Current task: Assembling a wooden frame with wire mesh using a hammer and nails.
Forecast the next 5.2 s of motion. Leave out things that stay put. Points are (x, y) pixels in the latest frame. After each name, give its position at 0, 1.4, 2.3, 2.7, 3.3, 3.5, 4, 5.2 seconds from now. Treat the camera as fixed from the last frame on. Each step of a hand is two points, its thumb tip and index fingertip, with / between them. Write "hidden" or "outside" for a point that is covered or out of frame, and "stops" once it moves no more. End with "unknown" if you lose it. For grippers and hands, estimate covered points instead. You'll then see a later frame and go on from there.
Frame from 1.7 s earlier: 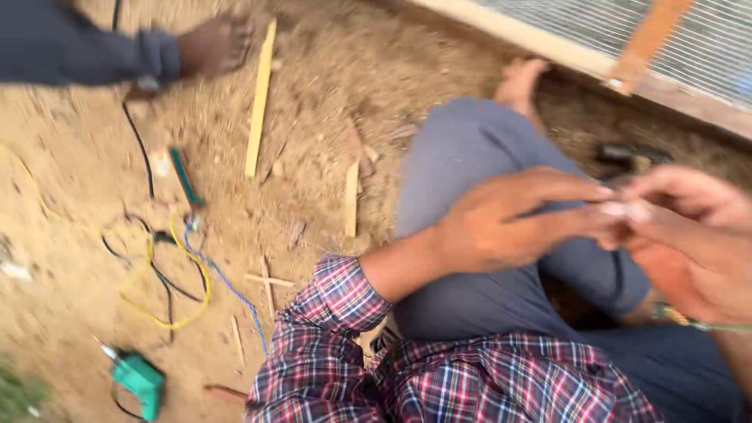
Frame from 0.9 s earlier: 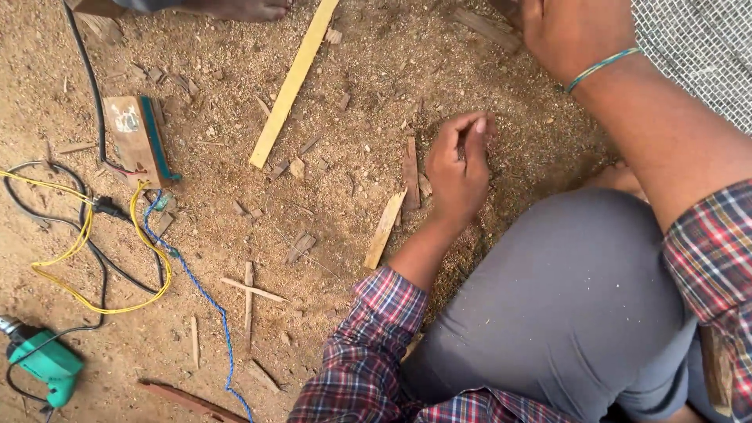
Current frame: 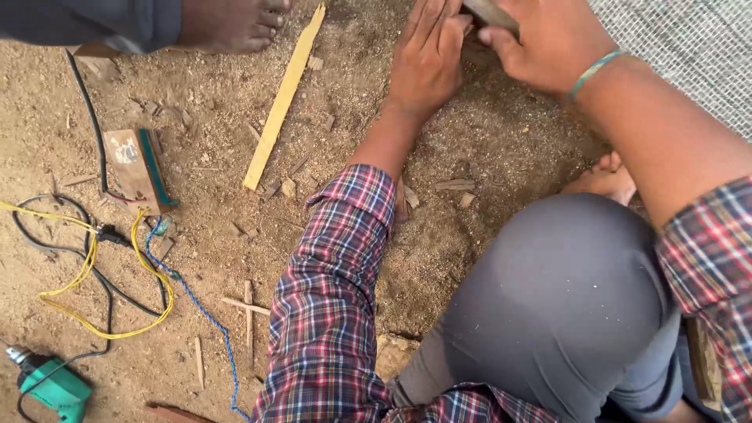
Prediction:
wooden-handled hammer: (703, 356) hidden (711, 295) outside (547, 38) (527, 30) (547, 27) (521, 36)
left hand: (459, 29)/(463, 22) outside outside outside outside outside outside outside
right hand: (494, 34)/(501, 5) (507, 43)/(501, 21) (708, 313)/(712, 322) outside/(742, 204) (563, 80)/(591, 7) (557, 72)/(582, 8) (555, 57)/outside (559, 71)/(587, 13)

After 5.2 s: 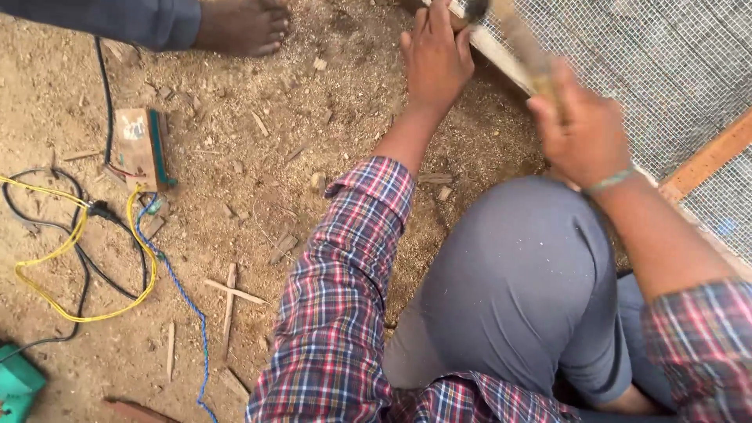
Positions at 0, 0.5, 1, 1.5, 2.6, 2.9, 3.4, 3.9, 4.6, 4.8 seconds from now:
wooden-handled hammer: (526, 49) (587, 46) (569, 47) (578, 45) (516, 58) (607, 35) (589, 37) (558, 45) (519, 46) (591, 39)
left hand: (464, 30)/outside (491, 42)/(429, 17) (504, 28)/(453, 37) (497, 27)/(437, 32) (497, 38)/(444, 37) (501, 34)/(439, 39) (499, 33)/(440, 38) (497, 36)/(438, 40) (492, 43)/(435, 45) (492, 39)/(434, 46)
right hand: (546, 98)/(572, 54) (571, 87)/(610, 39) (559, 99)/(595, 49) (558, 89)/(591, 40) (525, 108)/(554, 56) (553, 94)/(600, 43) (542, 96)/(577, 49) (542, 105)/(577, 58) (522, 88)/(553, 38) (558, 95)/(595, 48)

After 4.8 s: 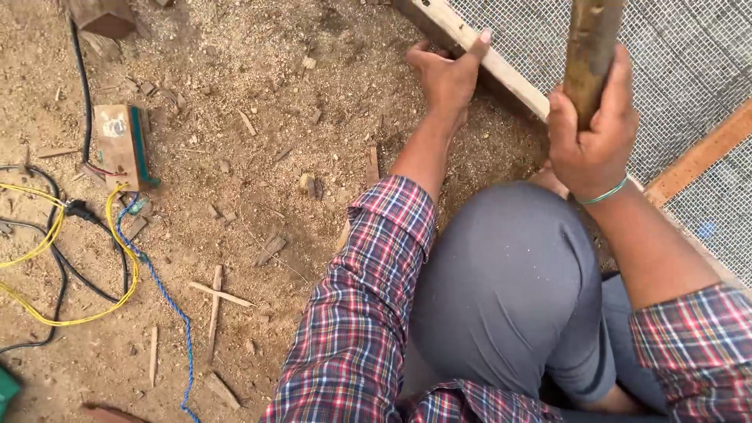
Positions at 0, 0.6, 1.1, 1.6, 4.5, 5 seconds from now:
wooden-handled hammer: (592, 42) (574, 30) (574, 36) (526, 54) (594, 276) (594, 276)
left hand: (489, 36)/(429, 40) (489, 35)/(444, 42) (498, 35)/(451, 41) (498, 41)/(446, 49) (612, 287)/(635, 274) (562, 199)/(574, 171)
right hand: (556, 99)/(597, 52) (570, 53)/(563, 46) (553, 93)/(582, 44) (534, 97)/(561, 54) outside unknown

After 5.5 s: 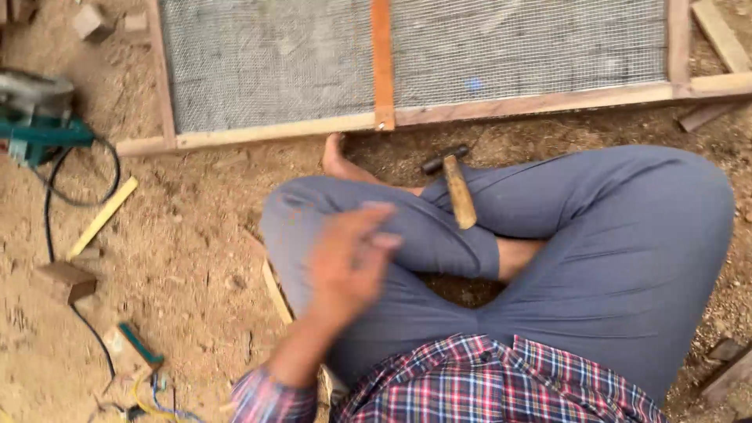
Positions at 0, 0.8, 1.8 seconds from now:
wooden-handled hammer: (458, 188) (458, 188) (350, 152)
left hand: (381, 241)/(382, 228) (219, 167)/(214, 154) (253, 139)/(251, 131)

